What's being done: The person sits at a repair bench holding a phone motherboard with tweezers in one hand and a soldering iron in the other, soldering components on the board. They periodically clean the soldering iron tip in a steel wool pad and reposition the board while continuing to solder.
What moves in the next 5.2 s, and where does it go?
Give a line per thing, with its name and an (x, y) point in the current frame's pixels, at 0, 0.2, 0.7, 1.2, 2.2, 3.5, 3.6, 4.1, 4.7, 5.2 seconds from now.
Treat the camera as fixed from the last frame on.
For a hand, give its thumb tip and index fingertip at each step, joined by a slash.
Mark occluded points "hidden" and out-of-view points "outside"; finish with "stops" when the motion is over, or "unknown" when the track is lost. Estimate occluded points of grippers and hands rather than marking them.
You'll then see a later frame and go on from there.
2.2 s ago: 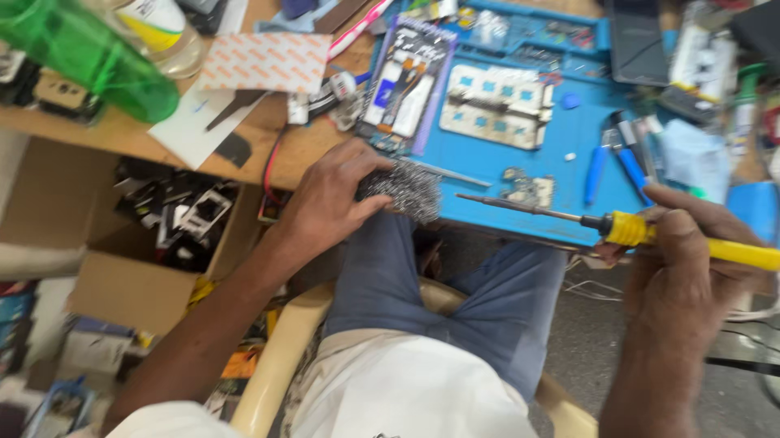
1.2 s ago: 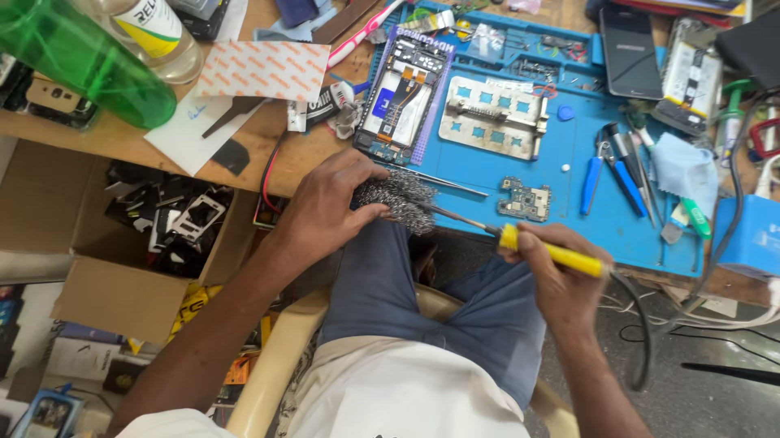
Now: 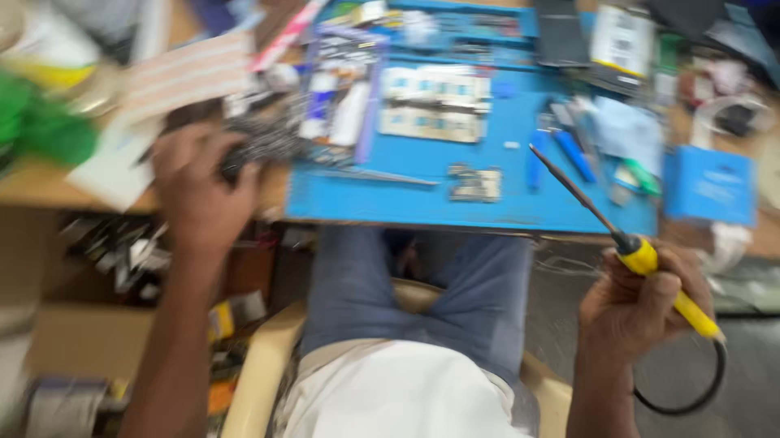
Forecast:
yellow soldering iron: (636, 254) (689, 262) (706, 268) (721, 267) (712, 260) (612, 204) stops
long steel tweezers: (375, 176) (375, 176) (444, 143) (498, 89) (502, 98) (442, 142) stops
tiny round white component: (512, 145) (512, 145) (512, 145) (512, 145) (513, 145) (480, 181) stops
left hand: (253, 170)/(239, 142) (304, 188)/(307, 165) (412, 146)/(430, 136) (501, 93)/(506, 80) (507, 103)/(512, 93) (448, 148)/(454, 134) (449, 149)/(454, 135) stops
right hand: (659, 294)/(651, 275) (693, 287)/(691, 272) (728, 289)/(720, 276) (753, 291)/(735, 276) (742, 285)/(731, 268) (634, 198)/(641, 191) (631, 196)/(638, 190) (632, 200)/(638, 194) (633, 199)/(632, 199) (631, 199)/(628, 200)

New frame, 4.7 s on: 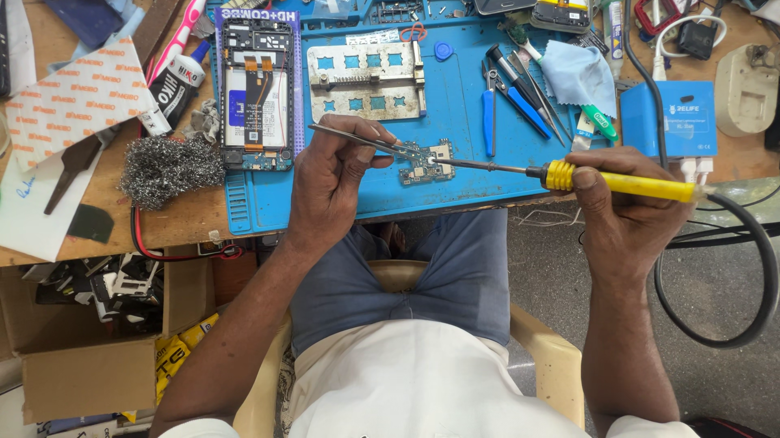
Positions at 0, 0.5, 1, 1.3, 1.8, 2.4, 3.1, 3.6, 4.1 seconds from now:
yellow soldering iron: (559, 175) (558, 173) (558, 174) (559, 174) (560, 173) (562, 177) (561, 178) (583, 200) (552, 207)
right hand: (580, 166)/(581, 164) (579, 165)/(578, 165) (580, 167)/(579, 166) (580, 167)/(580, 164) (581, 166)/(580, 164) (589, 172)/(580, 168) (590, 171)/(583, 167) (594, 197)/(597, 190) (580, 206)/(570, 201)

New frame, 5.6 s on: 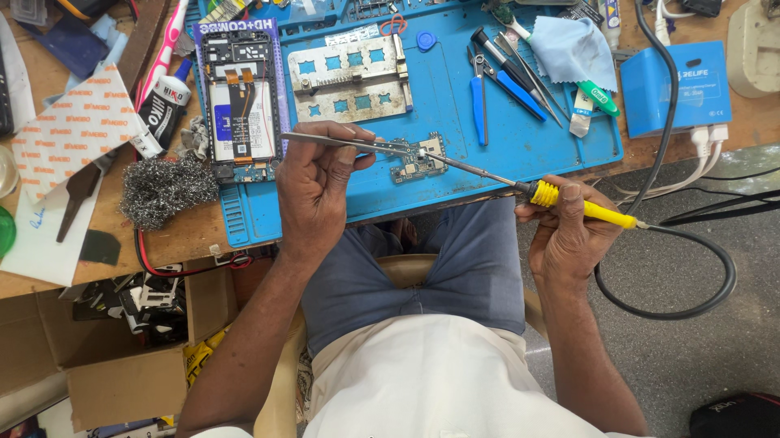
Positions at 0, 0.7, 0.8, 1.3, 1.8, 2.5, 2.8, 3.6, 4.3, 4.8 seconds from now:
right hand: (573, 190)/(559, 188) (569, 202)/(549, 194) (569, 203)/(550, 195) (568, 205)/(553, 198) (569, 204)/(551, 195) (568, 205)/(556, 198) (568, 202)/(555, 196) (565, 202)/(552, 198) stops

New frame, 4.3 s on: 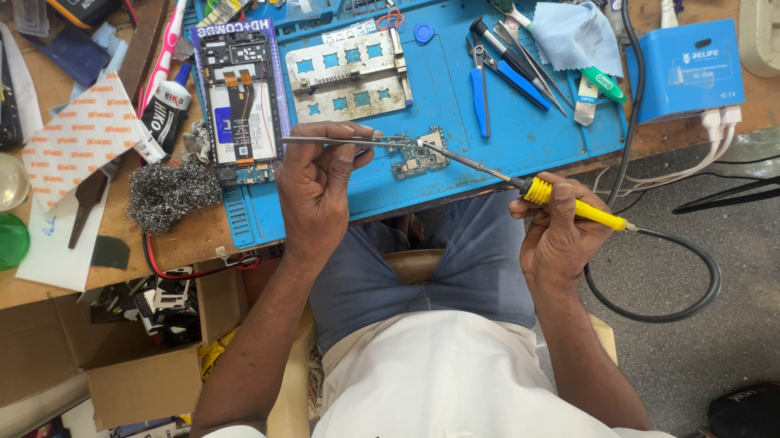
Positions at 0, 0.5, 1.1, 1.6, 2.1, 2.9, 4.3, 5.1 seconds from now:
yellow soldering iron: (537, 191) (538, 191) (544, 200) (546, 203) (548, 205) (546, 205) (548, 205) (592, 202)
tiny round white component: (419, 142) (419, 144) (424, 154) (425, 157) (426, 159) (425, 157) (423, 159) hidden
left hand: (352, 147)/(351, 133) (355, 152)/(354, 138) (358, 155)/(357, 142) (362, 158)/(361, 144) (362, 159)/(361, 145) (361, 157)/(360, 143) (360, 157)/(358, 142) (364, 138)/(360, 121)
right hand: (566, 191)/(554, 185) (567, 190)/(551, 185) (570, 197)/(553, 190) (573, 201)/(557, 194) (575, 203)/(559, 198) (574, 204)/(558, 199) (577, 203)/(560, 198) (633, 206)/(610, 196)

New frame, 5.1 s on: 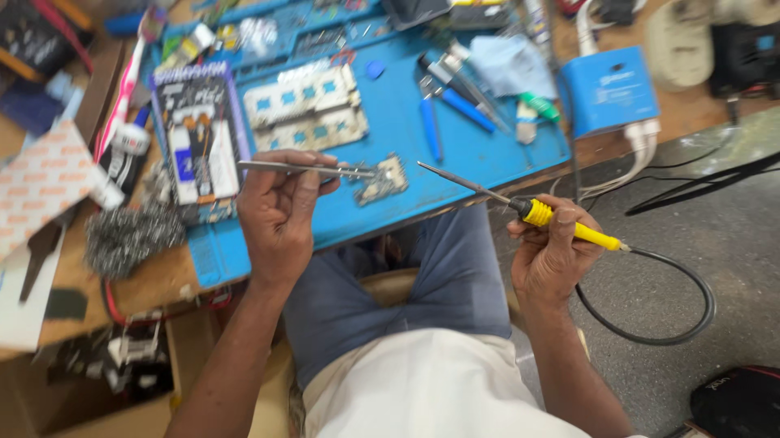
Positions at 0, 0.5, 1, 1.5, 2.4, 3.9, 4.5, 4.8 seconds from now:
yellow soldering iron: (537, 213) (621, 197) (634, 196) (656, 197) (632, 201) (610, 198) (507, 202) (511, 195)
long steel tweezers: (305, 169) (374, 59) (395, 3) (404, 22) (418, 50) stops
slim pointed steel tweezers: (481, 92) (481, 92) (481, 92) (493, 95) (405, 113) (354, 140) (325, 185) (328, 187)
tiny round white component: hidden hidden (414, 156) (414, 156) (414, 156) (404, 156) (381, 183) (383, 184)
left hand: (318, 170)/(313, 155) (375, 46)/(377, 43) (417, 1)/outside (482, 61)/(480, 66) (415, 96)/(407, 83) (366, 143)/(360, 132) (333, 188)/(325, 180) (334, 190)/(326, 183)
right hand: (572, 213)/(553, 206) (668, 204)/(637, 190) (683, 205)/(647, 189) (708, 206)/(666, 191) (678, 215)/(642, 204) (648, 208)/(630, 198) (533, 193)/(517, 193) (540, 184)/(513, 187)

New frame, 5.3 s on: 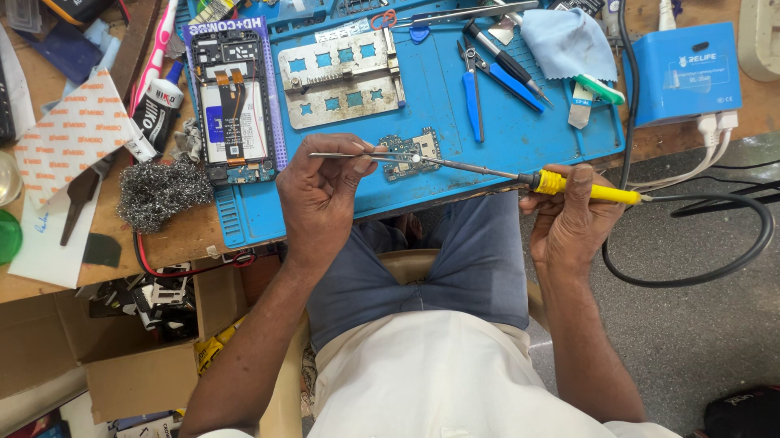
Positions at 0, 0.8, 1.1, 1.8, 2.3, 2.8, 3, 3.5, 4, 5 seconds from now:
right hand: (582, 174)/(552, 176) (580, 172)/(551, 173) (580, 175)/(551, 176) (580, 172)/(550, 174) (581, 174)/(551, 174) (580, 175)/(551, 174) (580, 175)/(552, 175) (578, 179)/(555, 176) (570, 183)/(558, 184) (568, 188)/(563, 187)

